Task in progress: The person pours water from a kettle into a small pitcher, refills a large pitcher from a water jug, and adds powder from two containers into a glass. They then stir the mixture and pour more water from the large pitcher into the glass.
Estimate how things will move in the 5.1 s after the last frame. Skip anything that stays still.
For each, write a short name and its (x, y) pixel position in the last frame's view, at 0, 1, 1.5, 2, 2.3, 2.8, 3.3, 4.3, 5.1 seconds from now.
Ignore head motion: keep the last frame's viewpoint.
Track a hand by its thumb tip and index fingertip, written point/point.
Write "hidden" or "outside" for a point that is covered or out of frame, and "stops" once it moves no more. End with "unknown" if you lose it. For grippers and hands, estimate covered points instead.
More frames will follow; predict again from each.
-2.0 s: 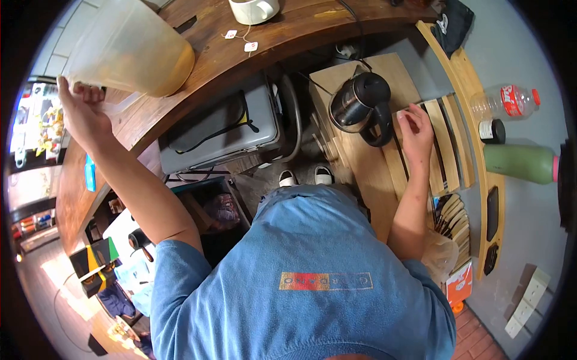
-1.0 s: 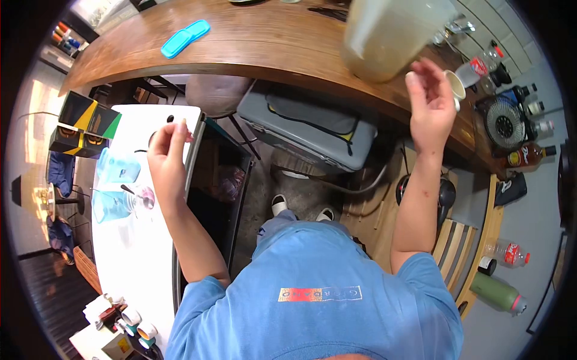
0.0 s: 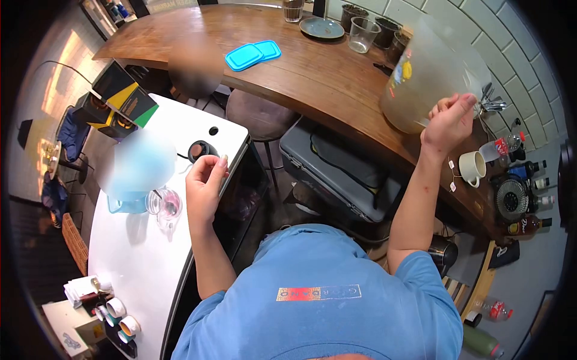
large translucent plastic pitcher: (431, 79) (344, 40) (335, 43) stops
long metal spoon: hidden (125, 190) (125, 190) (125, 190) (125, 190) (122, 189) (121, 193) (122, 157) (128, 162)
left hand: (225, 156)/(225, 163) (208, 208)/(211, 211) (218, 223)/(221, 227) (148, 234)/(153, 238) (131, 241)/(136, 245) (125, 245)/(131, 248) (127, 245)/(132, 247) stops
right hand: (475, 94)/(450, 102) (398, 33)/(378, 43) (365, 76)/(375, 73) (189, 146)/(193, 144) (126, 173)/(127, 162) (111, 185)/(116, 179) (111, 188)/(116, 185) (116, 127)/(119, 133) (131, 150)/(129, 148)

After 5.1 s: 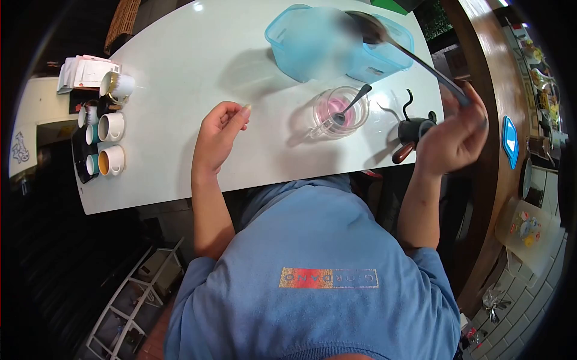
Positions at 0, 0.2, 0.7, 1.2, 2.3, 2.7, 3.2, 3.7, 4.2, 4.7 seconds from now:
long metal spoon: (412, 57) (347, 37) (312, 40) (340, 24) (409, 63) (316, 43) stops
left hand: (247, 106)/(247, 112) (237, 114)/(238, 119) (228, 119)/(229, 124) (225, 118)/(228, 123) (253, 117)/(253, 121) (227, 129)/(228, 132) (269, 121)/(267, 124) (324, 133)/(320, 139) (321, 125)/(311, 141) (316, 121)/(309, 133)
right hand: (478, 108)/(465, 86) (383, 31)/(375, 25) (316, 24)/(320, 28) (357, 4)/(352, 10) (463, 103)/(461, 83) (328, 27)/(330, 25) (425, 81)/(436, 68) (413, 149)/(394, 145) (428, 156)/(415, 160) (424, 168)/(407, 172)

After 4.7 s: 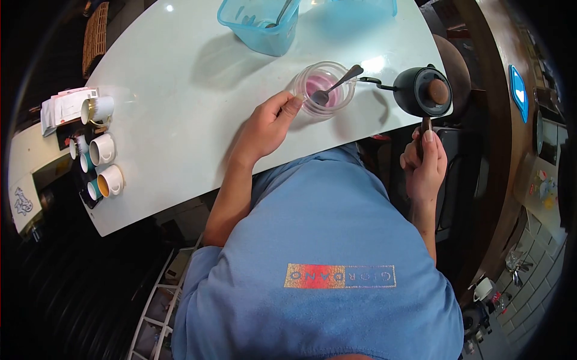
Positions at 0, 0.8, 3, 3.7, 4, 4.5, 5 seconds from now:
small black gooseneck kettle with wooden handle: (423, 92) (415, 94) (420, 92) (413, 86) (413, 85) (421, 84) (423, 85)
glass jar mug with pink mixture: (325, 89) (326, 90) (318, 83) (322, 87) (328, 93) (321, 100) (317, 98)
left hand: (298, 95)/(296, 108) (310, 107)/(301, 123) (301, 102)/(292, 116) (298, 102)/(296, 120) (303, 106)/(305, 122) (297, 114)/(301, 125) (294, 115)/(297, 123)

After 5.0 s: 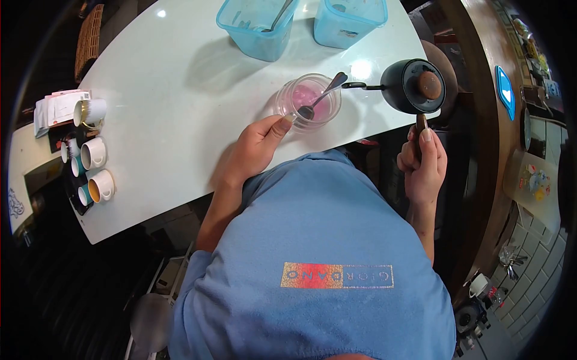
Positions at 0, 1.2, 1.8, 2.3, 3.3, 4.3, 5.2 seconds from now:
small black gooseneck kettle with wooden handle: (413, 86) (419, 85) (416, 85) (407, 86) (402, 77) stops
small metal spoon: (323, 94) (323, 94) (323, 94) (323, 94) (323, 94) (319, 91) (302, 88)
left hand: (288, 117)/(291, 126) (286, 116)/(293, 123) (288, 115)/(294, 123) (289, 113)/(296, 121) (277, 108)/(277, 106) (279, 105)/(274, 109) (279, 103)/(278, 109)
right hand: (427, 128)/(409, 135) (431, 126)/(414, 133) (434, 123)/(415, 128) (421, 111)/(408, 116) (408, 103)/(417, 94) (318, 80)/(318, 73) (313, 87)/(312, 81)

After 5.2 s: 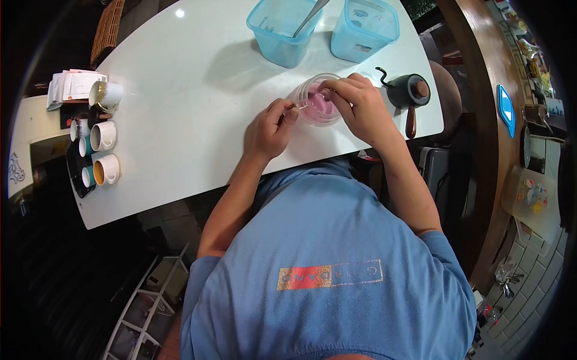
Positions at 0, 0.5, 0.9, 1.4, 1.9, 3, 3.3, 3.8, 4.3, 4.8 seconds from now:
small metal spoon: (320, 91) (322, 89) (332, 101) (333, 101) (330, 101) (319, 93) (332, 100) (329, 100) (319, 88) (320, 92)

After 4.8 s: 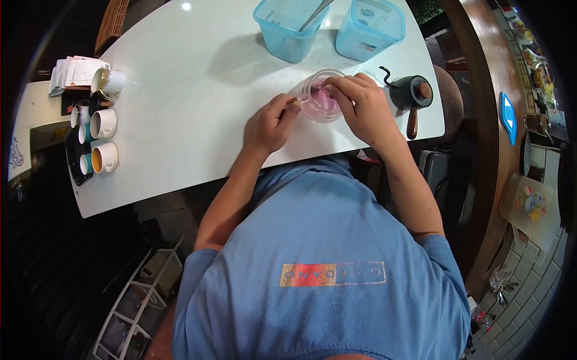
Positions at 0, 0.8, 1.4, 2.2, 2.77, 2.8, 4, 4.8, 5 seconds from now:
small metal spoon: (323, 88) (321, 86) (338, 96) (331, 92) (350, 94) (352, 98) (344, 93) (348, 93) (336, 82)
left hand: (297, 100)/(296, 103) (296, 101)/(298, 104) (297, 100)/(297, 104) (296, 100)/(297, 105) (321, 103)/(311, 104) (321, 103)/(311, 104) (319, 109)/(309, 115) (318, 106)/(311, 110) (318, 106)/(312, 108)
right hand: (334, 89)/(331, 84) (336, 89)/(335, 84) (340, 91)/(338, 85) (341, 89)/(337, 82) (356, 93)/(355, 88) (359, 93)/(359, 89) (353, 86)/(352, 80) (355, 84)/(354, 82) (347, 90)/(344, 81)

